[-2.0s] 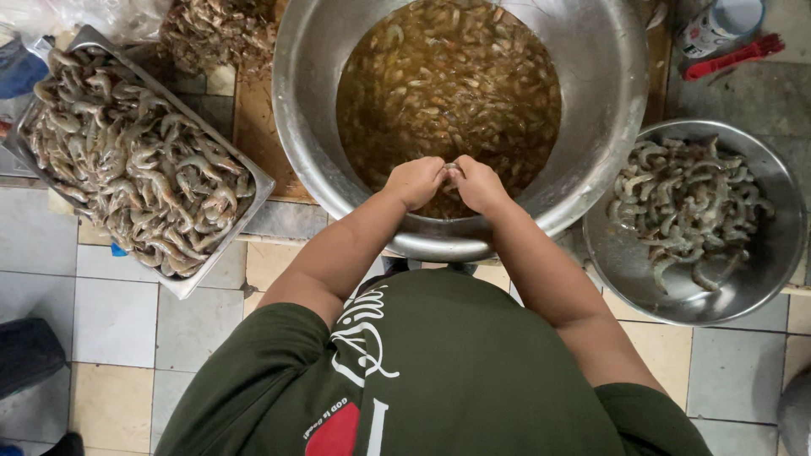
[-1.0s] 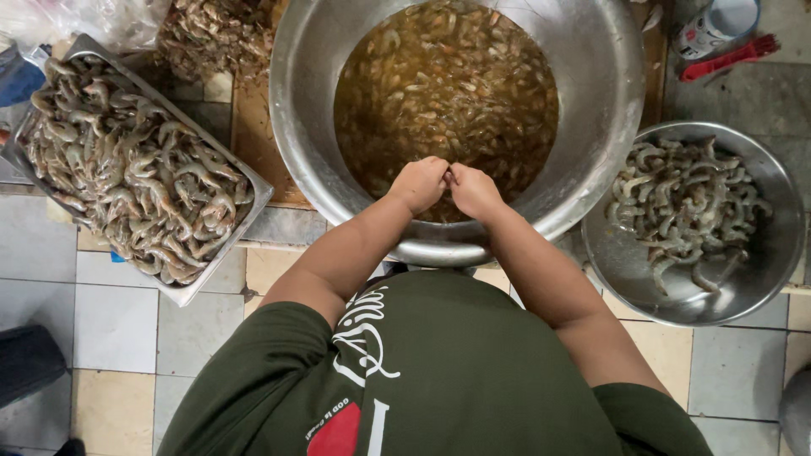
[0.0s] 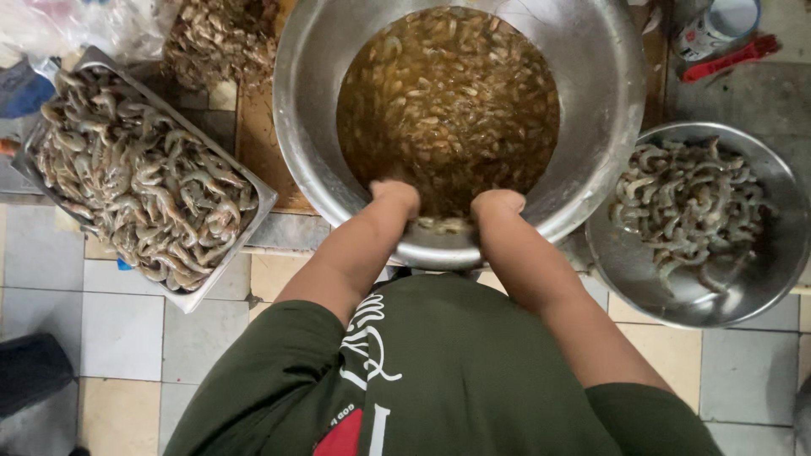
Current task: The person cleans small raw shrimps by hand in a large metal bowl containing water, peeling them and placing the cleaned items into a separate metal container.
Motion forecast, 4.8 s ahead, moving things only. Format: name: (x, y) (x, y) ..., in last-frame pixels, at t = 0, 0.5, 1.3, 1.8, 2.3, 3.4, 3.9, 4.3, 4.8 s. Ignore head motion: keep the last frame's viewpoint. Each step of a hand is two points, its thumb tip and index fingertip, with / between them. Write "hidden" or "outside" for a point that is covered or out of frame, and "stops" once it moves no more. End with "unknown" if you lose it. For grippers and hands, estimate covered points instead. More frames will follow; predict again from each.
small raw shrimp: (448, 174) (453, 181) (441, 179) (463, 161) hidden hidden hidden hidden hidden
small raw shrimp: hidden hidden hidden hidden hidden (431, 179) (448, 170) (445, 168) hidden
left hand: (410, 209)/(409, 197) (452, 179)/(450, 172) (441, 164)/(446, 166) (442, 179)/(441, 178) (402, 202)/(397, 202) (434, 162)/(433, 147) (445, 172)/(447, 168) (446, 177)/(437, 182) (420, 222)/(419, 207)
right hand: (480, 212)/(483, 208) (449, 173)/(451, 183) (446, 174)/(444, 178) (476, 163)/(477, 170) (647, 164)/(647, 149) (436, 177)/(443, 170) (449, 168)/(452, 181) (449, 167)/(458, 174) (478, 210)/(480, 210)

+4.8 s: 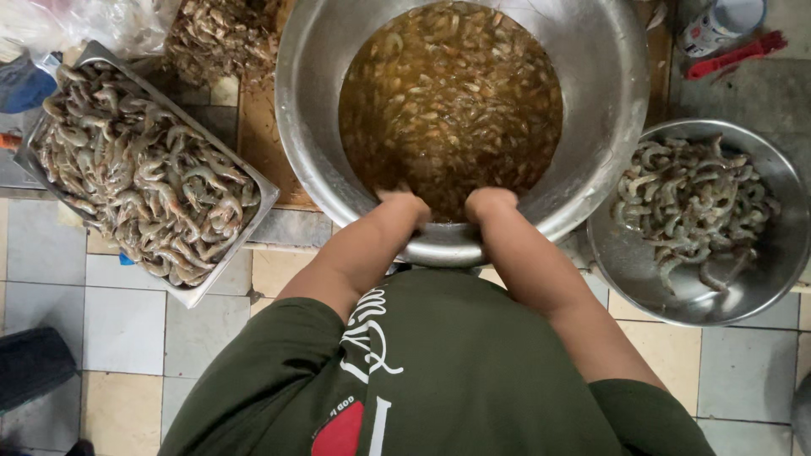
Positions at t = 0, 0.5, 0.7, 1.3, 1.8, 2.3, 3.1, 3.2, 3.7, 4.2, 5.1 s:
small raw shrimp: hidden hidden hidden (446, 160) (443, 164) (452, 154) (447, 182) (445, 178) (452, 170) (448, 178) hidden
left hand: (418, 224)/(417, 209) (445, 166)/(453, 150) (446, 164)/(454, 152) (439, 164)/(442, 155) (430, 160)/(433, 158) (420, 175)/(419, 173) (444, 159)/(447, 157) (445, 157)/(451, 159) (448, 172)/(453, 160) (445, 164)/(449, 166) (401, 158)/(389, 141)
right hand: (476, 210)/(478, 209) (453, 161)/(454, 176) (452, 160)/(450, 170) (450, 160)/(447, 168) (450, 158)/(448, 168) (462, 150)/(458, 162) (452, 164)/(453, 178) (451, 164)/(453, 178) (460, 159)/(463, 173) (459, 177)/(457, 184) (612, 167)/(615, 159)

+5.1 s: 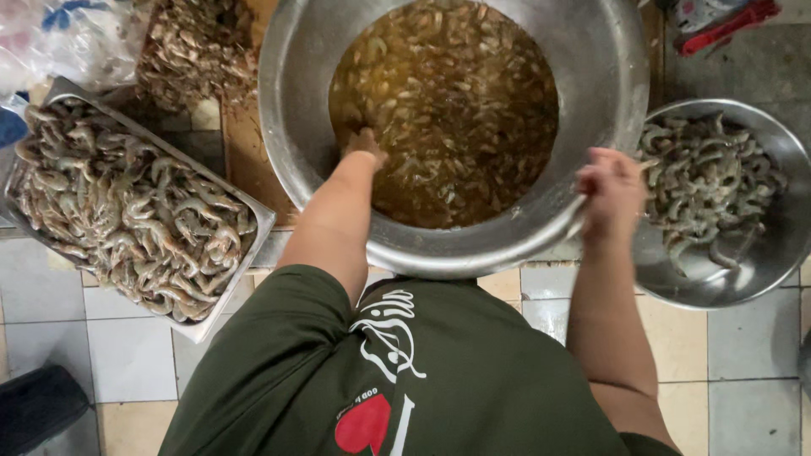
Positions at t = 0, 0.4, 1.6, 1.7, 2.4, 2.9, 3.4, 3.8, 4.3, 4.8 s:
small raw shrimp: hidden hidden hidden (421, 192) (428, 172) (433, 175) (433, 172) (432, 163) (435, 175) (431, 169)
left hand: (383, 160)/(369, 143) (423, 157)/(423, 165) (421, 180)/(421, 163) (427, 187)/(423, 169) (425, 172)/(425, 175) (426, 183)/(426, 171) (426, 176)/(419, 178) (421, 169)/(418, 178) (429, 186)/(424, 177) (426, 171)/(431, 169)
right hand: (597, 162)/(600, 153) (452, 175)/(449, 168) (452, 173)/(460, 173) (453, 173)/(461, 172) (442, 173)/(429, 156) (434, 180)/(433, 180) (436, 172)/(442, 179) (441, 167)/(449, 174) (440, 177)/(447, 180) (433, 173)/(439, 176)

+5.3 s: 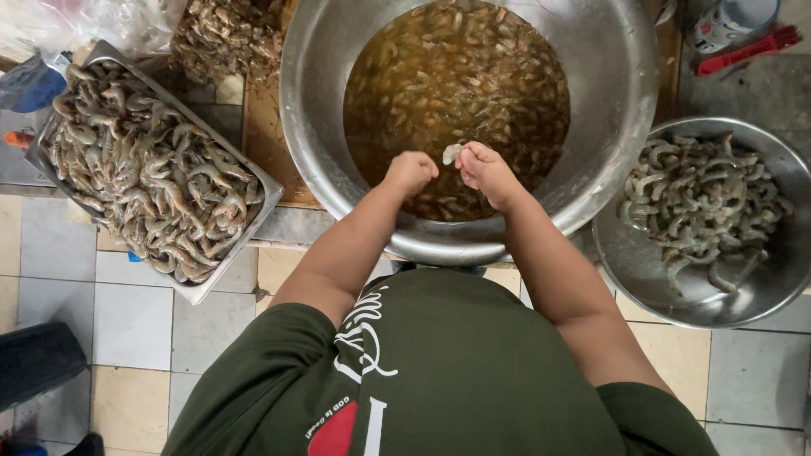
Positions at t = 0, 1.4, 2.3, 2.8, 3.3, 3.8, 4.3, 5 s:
small raw shrimp: (451, 153) hidden (454, 157) (451, 163) (487, 152) hidden hidden hidden
left hand: (429, 171)/(437, 169) (452, 161)/(459, 153) (443, 161)/(447, 155) (447, 163)/(452, 155) (443, 176)/(451, 162) (419, 187)/(425, 172) (420, 231)/(426, 226) (457, 158)/(464, 166)
right hand: (462, 152)/(461, 165) (459, 158)/(459, 168) (466, 150)/(464, 163) (460, 155)/(460, 169) (490, 154)/(490, 160) (673, 170)/(656, 164) (491, 183)/(492, 180) (465, 176)/(471, 168)

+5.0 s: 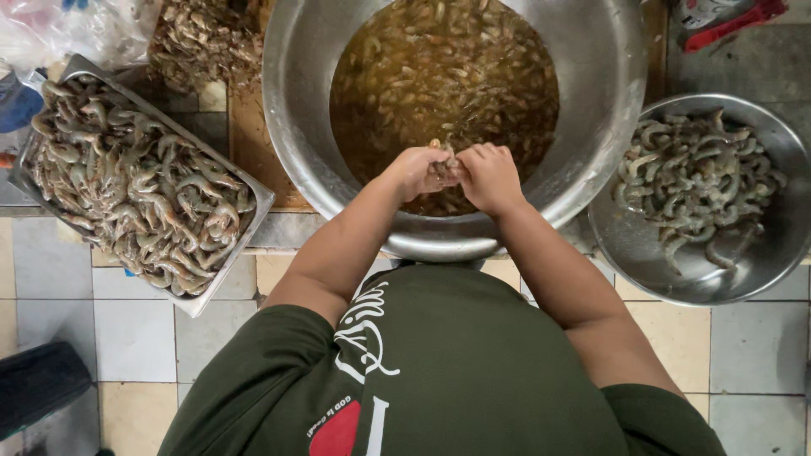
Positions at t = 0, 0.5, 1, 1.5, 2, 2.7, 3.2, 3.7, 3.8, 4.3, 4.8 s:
small raw shrimp: (445, 160) (456, 157) (456, 159) (461, 154) (454, 155) (450, 162) (448, 166) (453, 174) (453, 170) (455, 157) (443, 151)
left hand: (445, 153)/(452, 160) (454, 168)/(448, 166) (410, 167)/(410, 168) (453, 166)/(458, 138) (450, 156)/(451, 155) (455, 165)/(463, 148) (448, 149)/(452, 144) (452, 162)/(455, 156) (449, 161)/(452, 158) (449, 162)/(454, 150) (437, 149)/(444, 140)
right hand: (453, 170)/(459, 162) (458, 163)/(462, 170) (460, 158)/(469, 165) (466, 150)/(465, 164) (454, 160)/(457, 174) stops

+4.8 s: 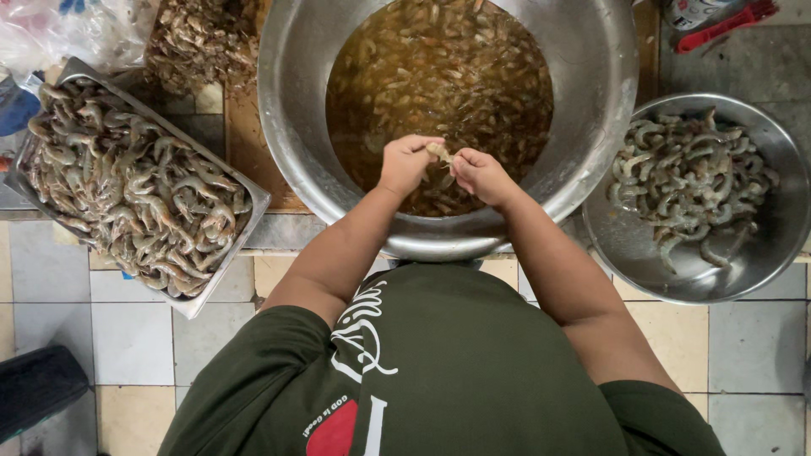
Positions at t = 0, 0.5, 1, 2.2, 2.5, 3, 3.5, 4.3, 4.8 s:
small raw shrimp: (440, 152) (455, 160) (457, 161) (450, 161) (454, 157) (452, 160) (454, 157) (456, 146) (451, 160)
left hand: (434, 150)/(441, 140) (448, 166)/(452, 156) (452, 166)/(453, 161) (438, 157)/(441, 151) (444, 157)/(447, 150) (439, 153)/(441, 150) (449, 159)/(451, 150) (423, 173)/(426, 167) (444, 165)/(454, 147)
right hand: (454, 160)/(455, 172) (463, 153)/(461, 164) (462, 156)/(457, 165) (463, 155)/(455, 158) (465, 154)/(457, 156) (463, 155)/(455, 157) (464, 156)/(456, 156) (473, 147)/(465, 150) (463, 159)/(460, 164)

